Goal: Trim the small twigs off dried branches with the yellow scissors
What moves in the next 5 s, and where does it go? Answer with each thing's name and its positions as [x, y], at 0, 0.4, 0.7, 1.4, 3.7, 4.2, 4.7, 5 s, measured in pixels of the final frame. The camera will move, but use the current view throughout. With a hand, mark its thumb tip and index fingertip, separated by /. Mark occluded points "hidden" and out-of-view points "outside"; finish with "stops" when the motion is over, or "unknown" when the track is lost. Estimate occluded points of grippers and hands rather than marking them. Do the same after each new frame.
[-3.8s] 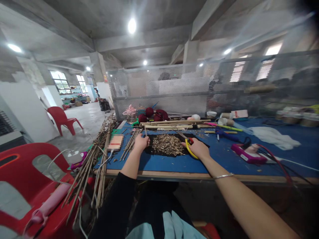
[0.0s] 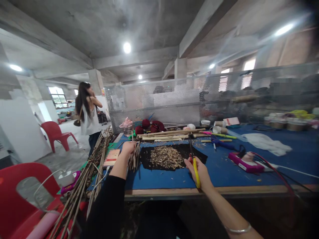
yellow and red scissors: [194, 163] [191, 163] [193, 162] [192, 163] [200, 162] [199, 163] [195, 160] [184, 143]
thick dried branch: [132, 141] [146, 160] [146, 161] [154, 174] hidden [125, 166] stops
left hand: [139, 143]/[139, 146] [149, 150]/[150, 150] [148, 150]/[151, 150] [159, 156]/[160, 159] unknown
right hand: [184, 160]/[188, 163] [183, 161]/[187, 164] [183, 161]/[188, 163] [183, 160]/[188, 163] [189, 157]/[191, 161] [189, 157]/[191, 161] [185, 156]/[188, 159] [174, 142]/[178, 145]

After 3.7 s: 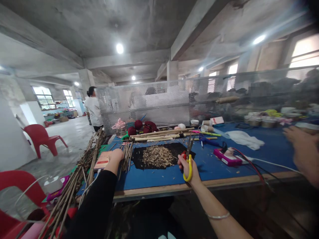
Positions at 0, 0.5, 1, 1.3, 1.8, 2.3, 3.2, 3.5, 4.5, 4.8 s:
yellow and red scissors: [188, 159] [187, 160] [183, 158] [173, 142] [191, 145] [190, 146] [170, 152] [168, 158] [167, 161] [166, 161]
thin dried branch: hidden hidden [133, 138] hidden hidden hidden [159, 171] [162, 174] [165, 180] [165, 179]
right hand: [178, 155]/[180, 159] [178, 155]/[180, 158] [174, 154]/[178, 157] [164, 141]/[168, 144] [184, 141]/[187, 142] [182, 143]/[185, 145] [163, 152]/[167, 154] [161, 158]/[165, 157] [159, 161]/[166, 162] [160, 160]/[167, 163]

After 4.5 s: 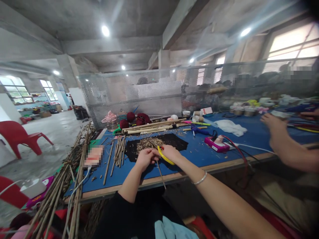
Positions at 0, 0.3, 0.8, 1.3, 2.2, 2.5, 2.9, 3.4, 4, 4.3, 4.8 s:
thin dried branch: [160, 171] [160, 169] [158, 169] [159, 168] [156, 168] [156, 166] [156, 167] [154, 164] [155, 162] [154, 163] [157, 167]
left hand: [157, 151]/[159, 151] [157, 151]/[159, 152] [157, 149]/[156, 150] [156, 150]/[155, 151] [156, 148]/[152, 150] [155, 148]/[155, 149] [155, 150]/[155, 152] [149, 145]/[151, 146] [152, 146]/[151, 148] stops
right hand: [153, 152]/[160, 152] [154, 151]/[161, 153] [152, 152]/[159, 150] [153, 153]/[160, 153] [152, 154]/[160, 151] [152, 151]/[159, 151] [152, 153]/[160, 154] [161, 149]/[164, 146] [158, 151]/[161, 148] [156, 151]/[161, 149] [152, 153]/[157, 151]

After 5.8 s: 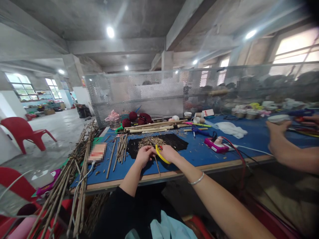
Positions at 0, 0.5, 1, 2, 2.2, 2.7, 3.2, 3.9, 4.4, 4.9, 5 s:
yellow and red scissors: [159, 151] [160, 151] [159, 151] [159, 152] [159, 152] [159, 152] [164, 146] [160, 151] stops
thin dried branch: [157, 164] [157, 163] [157, 164] [157, 165] [156, 165] [156, 164] [152, 160] [154, 160] [156, 161] stops
left hand: [156, 148]/[154, 150] [154, 146]/[155, 147] [155, 147]/[156, 147] [155, 146]/[154, 149] [155, 147]/[154, 149] [155, 147]/[154, 149] [150, 144]/[150, 144] [152, 145]/[151, 145] stops
right hand: [152, 150]/[159, 153] [153, 152]/[159, 153] [152, 152]/[158, 152] [152, 154]/[159, 151] [153, 154]/[160, 150] [153, 153]/[160, 154] [159, 145]/[162, 145] [156, 151]/[162, 148] [155, 151]/[161, 146] [155, 149]/[161, 148] [154, 151]/[160, 149]

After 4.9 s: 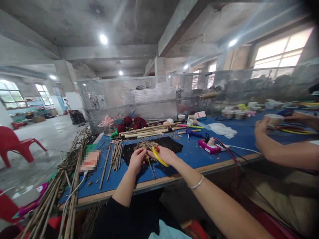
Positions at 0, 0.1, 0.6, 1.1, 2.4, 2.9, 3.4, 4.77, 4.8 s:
right hand: [150, 154]/[156, 153] [148, 156]/[155, 154] [146, 155]/[154, 154] [147, 157]/[154, 157] [149, 158]/[156, 158] [147, 160]/[155, 154] [147, 158]/[155, 152] [155, 155]/[159, 149] [155, 156]/[159, 149]

